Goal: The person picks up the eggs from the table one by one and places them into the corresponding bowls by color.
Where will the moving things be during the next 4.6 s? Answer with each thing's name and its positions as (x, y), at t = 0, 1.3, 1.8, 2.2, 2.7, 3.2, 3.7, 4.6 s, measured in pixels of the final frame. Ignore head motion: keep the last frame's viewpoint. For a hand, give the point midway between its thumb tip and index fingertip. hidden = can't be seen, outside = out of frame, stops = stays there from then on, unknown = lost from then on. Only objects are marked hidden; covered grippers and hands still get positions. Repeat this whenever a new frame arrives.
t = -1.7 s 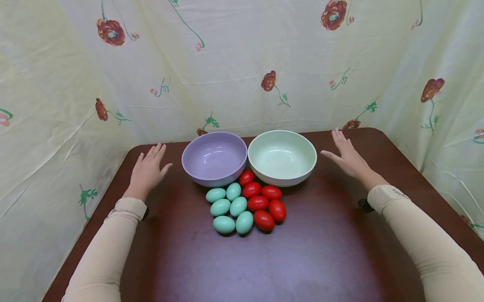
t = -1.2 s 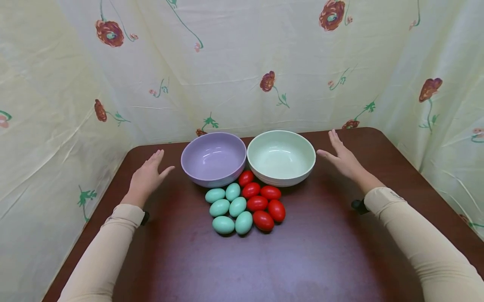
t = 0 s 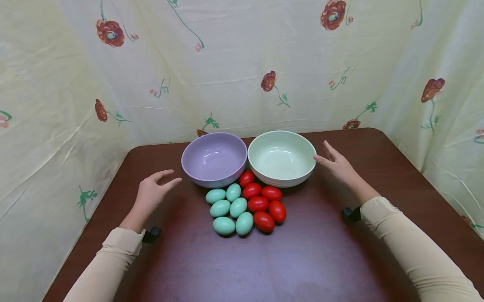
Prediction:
left hand: (174, 176) (199, 191) (201, 191) (204, 193) (207, 194) (209, 195) stops

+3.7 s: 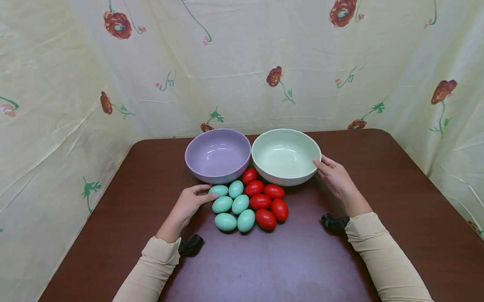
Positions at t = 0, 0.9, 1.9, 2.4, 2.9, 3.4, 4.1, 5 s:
mint green egg: (219, 191) (218, 192) (215, 189) (213, 185) (211, 180) (215, 174) (213, 165) (213, 162)
left hand: (213, 191) (214, 191) (212, 188) (210, 185) (207, 178) (210, 172) (209, 163) (208, 160)

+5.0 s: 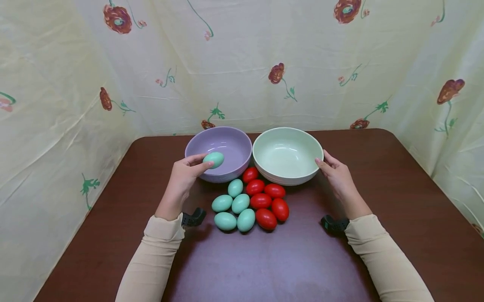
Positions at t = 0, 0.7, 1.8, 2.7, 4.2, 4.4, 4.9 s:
mint green egg: (213, 160) (219, 151) (229, 157) stops
left hand: (208, 158) (216, 149) (227, 155) (231, 160) (225, 155) (224, 162) (217, 181)

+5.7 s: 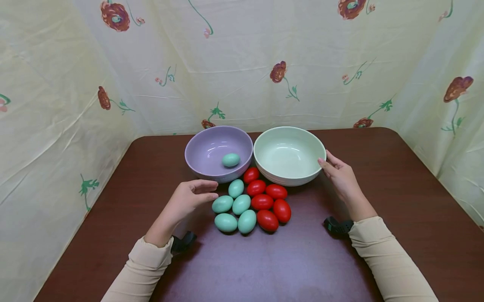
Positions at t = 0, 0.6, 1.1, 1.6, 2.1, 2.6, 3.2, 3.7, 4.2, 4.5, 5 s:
mint green egg: (222, 204) (222, 204) (222, 204) (222, 204) (222, 204) (223, 203) (223, 203) (221, 200) (218, 193) (218, 187) (220, 175)
left hand: (215, 191) (214, 195) (216, 198) (218, 200) (220, 203) (220, 203) (221, 203) (218, 200) (215, 193) (216, 187) (219, 173)

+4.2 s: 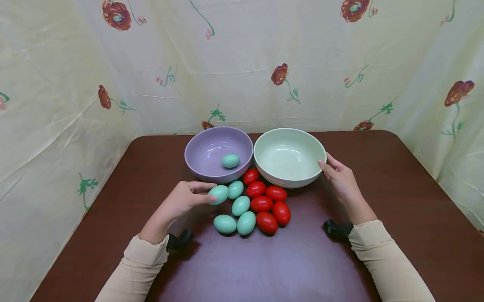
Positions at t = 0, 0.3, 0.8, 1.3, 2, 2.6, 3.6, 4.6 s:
mint green egg: (218, 195) (218, 188) (220, 176) (216, 165) (219, 154) (219, 148) (223, 150) (224, 155)
left hand: (215, 194) (216, 188) (219, 174) (216, 164) (218, 152) (219, 146) (222, 147) (224, 153)

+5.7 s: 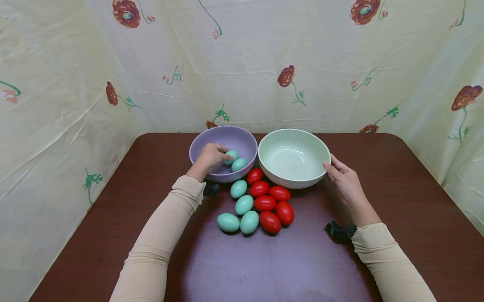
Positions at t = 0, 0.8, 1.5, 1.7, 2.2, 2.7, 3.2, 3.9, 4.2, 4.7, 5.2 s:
left hand: (229, 155) (227, 148) (221, 149) (220, 158) (220, 176) (222, 192) (225, 204) (225, 214) (226, 216) (226, 219) (227, 221)

